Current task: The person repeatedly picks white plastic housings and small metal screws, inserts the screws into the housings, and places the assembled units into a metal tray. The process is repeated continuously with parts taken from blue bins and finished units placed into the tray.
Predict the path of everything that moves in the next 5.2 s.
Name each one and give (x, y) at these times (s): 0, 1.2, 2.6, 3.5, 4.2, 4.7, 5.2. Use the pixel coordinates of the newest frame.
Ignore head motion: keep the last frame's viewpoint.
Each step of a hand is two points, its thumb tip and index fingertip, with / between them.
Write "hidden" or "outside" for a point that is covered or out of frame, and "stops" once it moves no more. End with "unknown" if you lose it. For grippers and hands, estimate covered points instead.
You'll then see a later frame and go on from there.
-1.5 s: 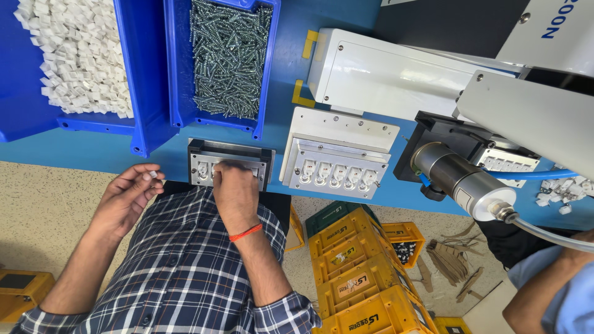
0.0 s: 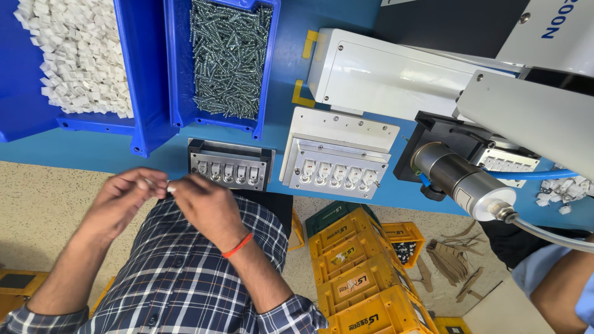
metal five-slot tray: (228, 172) (228, 172) (228, 172) (228, 171) (435, 199) stops
metal five-slot tray: (336, 173) (336, 173) (336, 173) (336, 173) (339, 174) (328, 210) (230, 177)
metal five-slot tray: (509, 163) (509, 163) (509, 163) (509, 163) (509, 163) (516, 164) (428, 219)
left hand: (145, 184)/(157, 178) (182, 183)/(182, 168) (144, 172)/(162, 177) outside/(27, 147) (337, 191)/(353, 156) (300, 216)/(316, 196) (227, 198)/(233, 160)
right hand: (175, 193)/(176, 189) (202, 168)/(200, 165) (239, 192)/(240, 181) (228, 170)/(220, 147) (429, 207)/(441, 190) (510, 158)/(514, 143) (410, 227)/(434, 192)

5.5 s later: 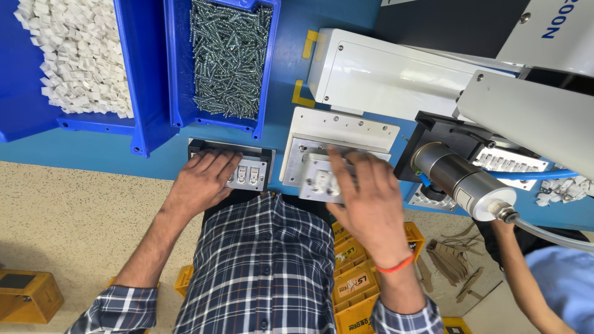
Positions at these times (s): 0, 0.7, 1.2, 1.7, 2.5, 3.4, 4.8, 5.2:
metal five-slot tray: (342, 181) (334, 173) (342, 166) stops
bunch of metal screws: hidden hidden hidden hidden hidden (226, 101) (222, 212) (203, 193)
left hand: (229, 190)/(236, 156) (229, 188)/(237, 154) (267, 208)/(266, 185) (235, 116)/(231, 87) (229, 105)/(238, 92) (217, 85)/(233, 80) (225, 220)/(234, 209) (206, 199)/(215, 195)
right hand: (329, 205)/(334, 151) (310, 205)/(322, 140) (436, 158)/(436, 156) (479, 135)/(484, 133) (356, 217)/(365, 206) (345, 234)/(347, 224) (236, 221)/(239, 215) (253, 194)/(256, 188)

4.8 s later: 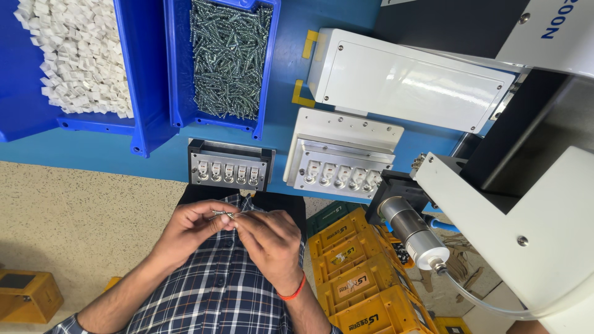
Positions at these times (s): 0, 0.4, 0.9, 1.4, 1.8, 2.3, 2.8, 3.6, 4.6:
bunch of metal screws: (223, 214) (203, 196) (200, 194) (204, 199) (190, 183) (185, 188) (188, 189) (183, 188) (174, 177)
left hand: (225, 222)/(234, 211) (206, 201)/(216, 197) (201, 200)/(211, 191) (209, 205)/(216, 197) (189, 182)/(201, 178) (183, 184)/(193, 181) (188, 191)/(191, 182) (193, 195)/(187, 187) (185, 180)/(183, 180)
right hand: (237, 225)/(240, 218) (253, 197)/(256, 191) (255, 183)/(257, 176) (215, 209)/(218, 201) (236, 184)/(242, 181) (242, 184)/(244, 180) (201, 213)/(204, 202) (206, 205)/(212, 199) (232, 183)/(230, 174)

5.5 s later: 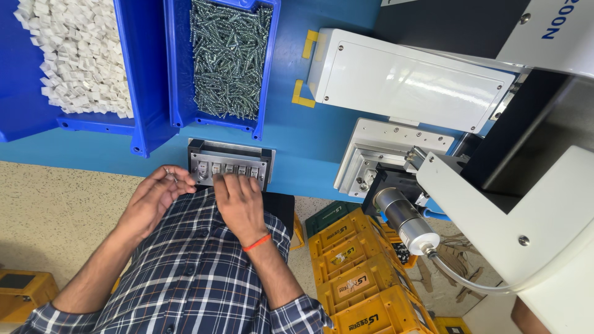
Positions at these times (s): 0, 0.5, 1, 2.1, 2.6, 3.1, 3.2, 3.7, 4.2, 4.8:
bunch of metal screws: (173, 180) (182, 189) hidden hidden hidden hidden hidden hidden hidden hidden
handful of small white plastic pieces: hidden hidden hidden hidden hidden (100, 68) (88, 65) (70, 76) (137, 197) (157, 197)
left hand: (170, 174)/(187, 174) (184, 194)/(195, 190) (174, 182)/(182, 171) (151, 130)/(114, 99) (130, 80)/(122, 74) (92, 57)/(109, 61) (83, 51)/(96, 60) (61, 66)/(63, 74) (129, 203)/(144, 192) (153, 188)/(174, 180)
right hand: (219, 186)/(219, 177) (196, 198)/(186, 186) (204, 189)/(206, 182) (198, 193)/(198, 181) (200, 204)/(203, 192) (198, 203)/(199, 193) (195, 203)/(196, 194) (176, 212)/(181, 196) (140, 229)/(136, 206) (233, 182)/(231, 175)

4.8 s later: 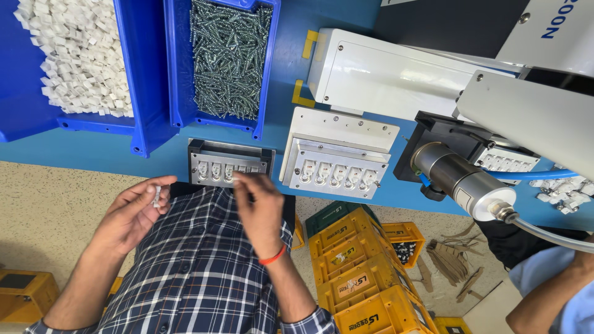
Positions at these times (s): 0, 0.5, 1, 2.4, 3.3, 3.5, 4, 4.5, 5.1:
handful of small white plastic pieces: (157, 196) (166, 194) (160, 194) (157, 198) (159, 192) (165, 195) (173, 191) (163, 191) (163, 199)
left hand: (153, 187)/(174, 179) (165, 190)/(179, 180) (161, 196)/(168, 187) (156, 189)/(167, 190) (163, 193)/(170, 188) (170, 196)/(177, 191) (173, 189)/(182, 185) (162, 187)/(174, 178) (161, 190)/(175, 181)
right hand: (233, 181)/(232, 175) (254, 180)/(254, 173) (255, 177)/(256, 171) (243, 179)/(243, 172) (242, 173)/(240, 168) (220, 188)/(222, 176) (226, 184)/(225, 178) (227, 174)/(227, 169) (210, 177)/(213, 169)

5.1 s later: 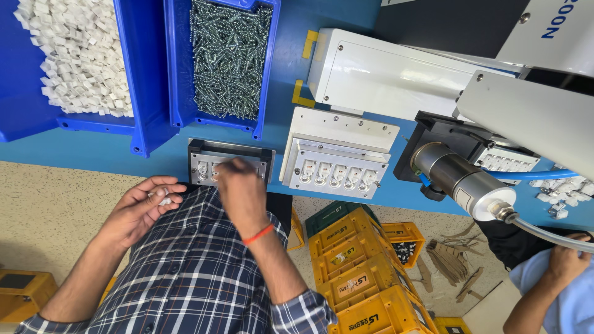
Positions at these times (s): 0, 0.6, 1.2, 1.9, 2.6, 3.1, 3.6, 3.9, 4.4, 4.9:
handful of small white plastic pieces: (163, 199) (167, 199) (156, 193) (151, 190) (150, 194) (155, 198) (109, 179) hidden hidden hidden
left hand: (161, 190)/(175, 182) (168, 197)/(185, 181) (167, 198)/(175, 189) (155, 189)/(165, 183) (151, 187)/(163, 183) (163, 202)/(166, 195) (105, 183)/(109, 179) (87, 122)/(48, 73) (127, 177)/(126, 172) (193, 185)/(188, 164)
right hand: (210, 178)/(213, 170) (176, 203)/(178, 198) (191, 197)/(186, 187) (224, 176)/(224, 170) (214, 170)/(213, 163) (167, 206)/(159, 193) (190, 191)/(191, 186) (214, 183)/(213, 176) (201, 170)/(201, 166) (203, 172)/(205, 165)

